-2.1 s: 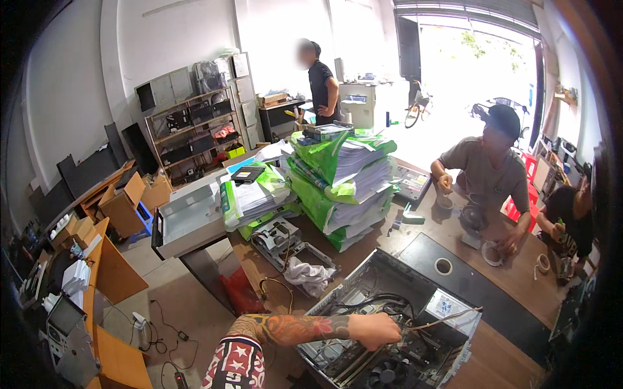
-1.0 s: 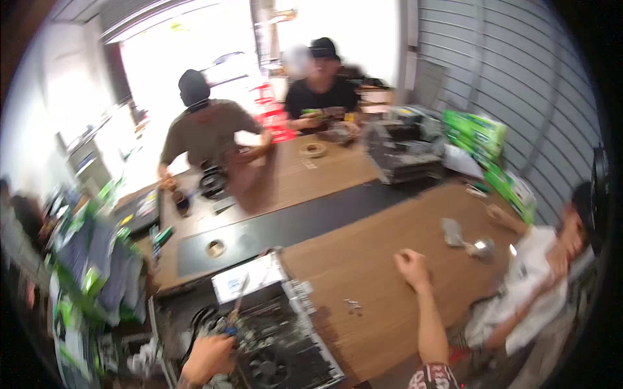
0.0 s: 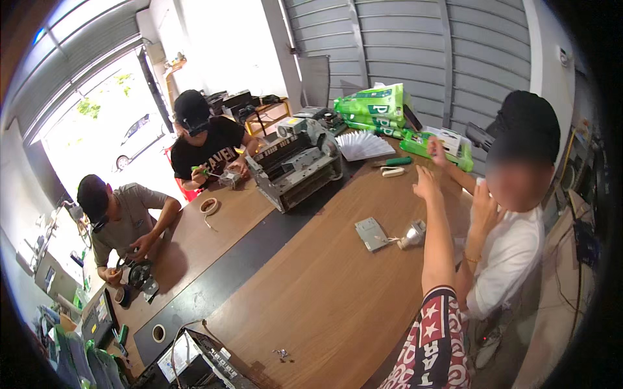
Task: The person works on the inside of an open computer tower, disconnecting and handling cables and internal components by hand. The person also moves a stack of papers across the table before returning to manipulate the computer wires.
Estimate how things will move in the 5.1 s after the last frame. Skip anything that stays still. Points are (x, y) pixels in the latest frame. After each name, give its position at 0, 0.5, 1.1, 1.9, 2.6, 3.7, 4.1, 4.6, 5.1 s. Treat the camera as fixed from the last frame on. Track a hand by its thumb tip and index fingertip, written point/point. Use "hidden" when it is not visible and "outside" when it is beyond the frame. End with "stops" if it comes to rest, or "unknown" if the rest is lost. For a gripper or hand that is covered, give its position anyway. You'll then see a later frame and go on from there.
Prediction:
screwdriver with yellow and red handle: hidden hidden hidden hidden hidden hidden (92, 381) (218, 308) (249, 290)
beige multi-wire cable: (173, 354) (186, 361) (185, 368) stops
right hand: (417, 185)/(420, 164) (284, 201)/(282, 198) outside unknown

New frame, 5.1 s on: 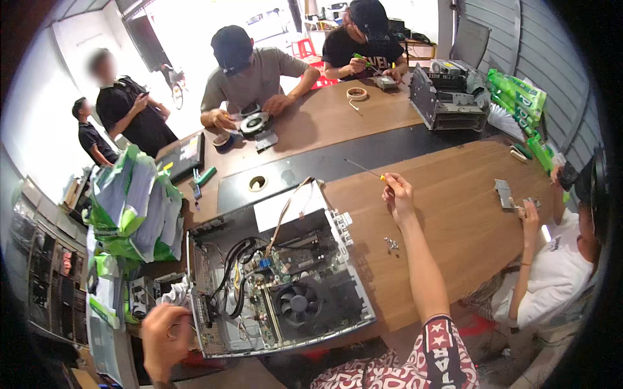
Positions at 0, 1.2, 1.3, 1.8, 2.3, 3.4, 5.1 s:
beige multi-wire cable: (284, 211) (314, 229) (319, 231) (281, 183) (309, 249) (305, 245) (300, 240)
left hand: (181, 321)/(181, 316) (282, 280)/(288, 267) (282, 282)/(287, 269) (260, 266)/(265, 252) (264, 293)/(270, 282) (262, 294)/(268, 283) (264, 297)/(264, 282)
right hand: (385, 175)/(381, 176) (392, 183)/(388, 185) (394, 183)/(390, 185) (392, 181)/(388, 183) (395, 181)/(391, 183) (396, 181)/(391, 182) (391, 180)/(388, 180)

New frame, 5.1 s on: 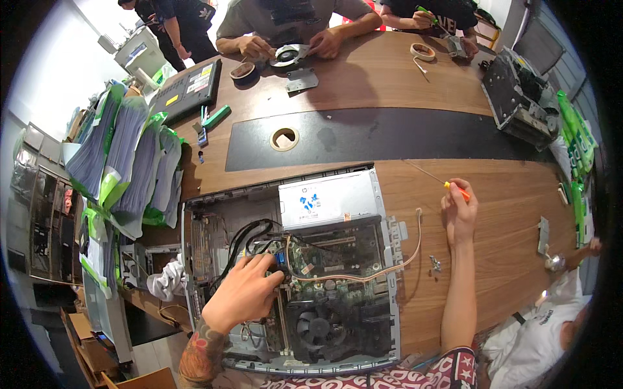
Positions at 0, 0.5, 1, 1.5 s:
screwdriver with yellow and red handle: (448, 185) (374, 283) (395, 286) (368, 285)
right hand: (455, 185)/(450, 183) (369, 296)/(373, 273) (384, 301)/(394, 277) (364, 298)/(371, 282)

